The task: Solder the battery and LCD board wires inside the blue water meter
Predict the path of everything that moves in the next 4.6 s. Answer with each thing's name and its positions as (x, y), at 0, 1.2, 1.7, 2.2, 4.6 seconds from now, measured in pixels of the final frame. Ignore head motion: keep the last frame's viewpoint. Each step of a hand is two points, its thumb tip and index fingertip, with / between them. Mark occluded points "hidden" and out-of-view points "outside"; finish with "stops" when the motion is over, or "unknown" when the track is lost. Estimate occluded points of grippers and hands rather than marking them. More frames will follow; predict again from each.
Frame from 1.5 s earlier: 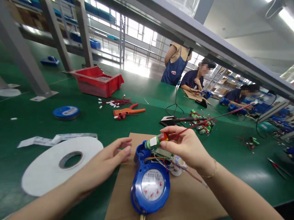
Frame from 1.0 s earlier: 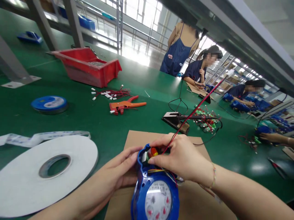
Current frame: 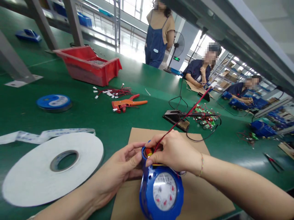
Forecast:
green battery with red and yellow cap: (148, 152) (149, 149) (146, 152) (146, 154) (144, 141)
blue water meter: (160, 185) (163, 188) (160, 190) (165, 190) (151, 170)
left hand: (146, 152)/(148, 145) (147, 144)/(150, 148) (144, 149)/(143, 151) unknown
right hand: (141, 166)/(147, 153) (141, 155)/(154, 146) (143, 157)/(155, 155) (146, 159)/(153, 157) (200, 173)/(202, 154)

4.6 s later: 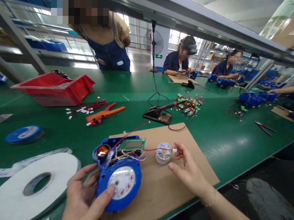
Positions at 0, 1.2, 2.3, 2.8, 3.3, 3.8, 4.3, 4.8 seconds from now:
green battery with red and yellow cap: (103, 151) (115, 160) hidden (128, 136) (140, 136) (149, 136) stops
blue water meter: (118, 176) (113, 170) (127, 162) (119, 158) (128, 149) (135, 143) stops
green LCD circuit board with wires: (132, 145) (149, 161) (158, 161) (159, 145) (162, 145) (167, 146) (162, 154) (160, 151)
left hand: (120, 180)/(95, 167) (123, 190)/(99, 174) (143, 148)/(145, 143) (129, 115)/(125, 122) unknown
right hand: (171, 164)/(174, 145) (151, 174)/(150, 151) (161, 156)/(158, 144) (162, 143)/(164, 135) (167, 141)/(164, 135) (170, 141)/(166, 135) (166, 148)/(163, 142) (168, 115)/(169, 114)

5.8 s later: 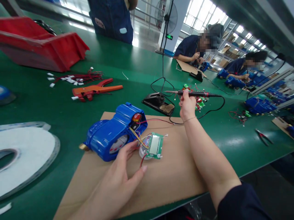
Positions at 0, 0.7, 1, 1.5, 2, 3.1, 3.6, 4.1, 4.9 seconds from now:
black and red soldering iron: (189, 94) (193, 133) (185, 128) (181, 121) (203, 136) (181, 126) (181, 126) (181, 125) (202, 153)
left hand: (142, 164)/(136, 146) (153, 154)/(145, 145) (141, 170)/(139, 148) (145, 157)/(142, 161) (146, 148)/(144, 141) (146, 158)/(133, 159) (147, 161)/(149, 165) (146, 158)/(148, 162) (149, 155)/(146, 166)
right hand: (191, 86)/(186, 95) (203, 132)/(191, 134) (191, 125)/(180, 127) (188, 117)/(177, 120) (212, 134)/(197, 139) (189, 123)/(177, 126) (191, 123)/(177, 127) (190, 122)/(177, 127) (214, 149)/(201, 148)

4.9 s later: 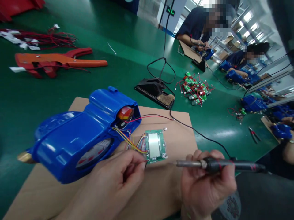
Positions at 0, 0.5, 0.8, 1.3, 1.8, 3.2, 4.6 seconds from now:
black and red soldering iron: (216, 165) (203, 180) (202, 176) (200, 174) (199, 174) (205, 177) (200, 176)
left hand: (142, 163)/(137, 176) (143, 165)/(144, 175) (143, 164)/(143, 174) (144, 162)/(144, 169) (141, 165)/(144, 171) (143, 163)/(146, 169) (142, 162)/(144, 172)
right hand: (234, 162)/(214, 158) (209, 181)/(204, 174) (206, 177)/(201, 169) (202, 173)/(199, 167) (202, 176)/(199, 168) (216, 179)/(204, 167) (203, 178)/(201, 169)

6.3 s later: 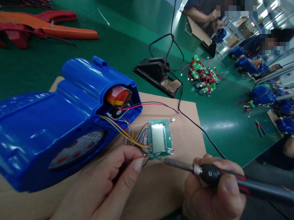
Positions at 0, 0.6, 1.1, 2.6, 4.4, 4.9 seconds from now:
black and red soldering iron: (218, 177) (214, 173) stops
left hand: (135, 167)/(137, 164) (139, 164)/(139, 164) (140, 163)/(137, 167) (136, 162)/(138, 166) stops
right hand: (225, 177)/(218, 169) (217, 173)/(213, 166) (217, 169)/(213, 163) (217, 172)/(213, 166) stops

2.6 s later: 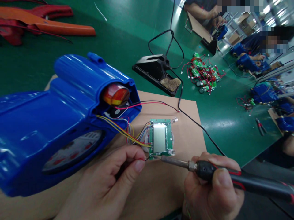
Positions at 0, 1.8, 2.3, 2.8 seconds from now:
black and red soldering iron: (214, 173) (214, 173) (214, 174) (224, 173)
left hand: (136, 162)/(138, 166) (136, 165)/(138, 166) (136, 163)/(138, 166) (134, 162)/(131, 165)
right hand: (218, 172)/(214, 167) (219, 171)/(212, 165) (219, 171)/(214, 167) (229, 170)/(221, 165)

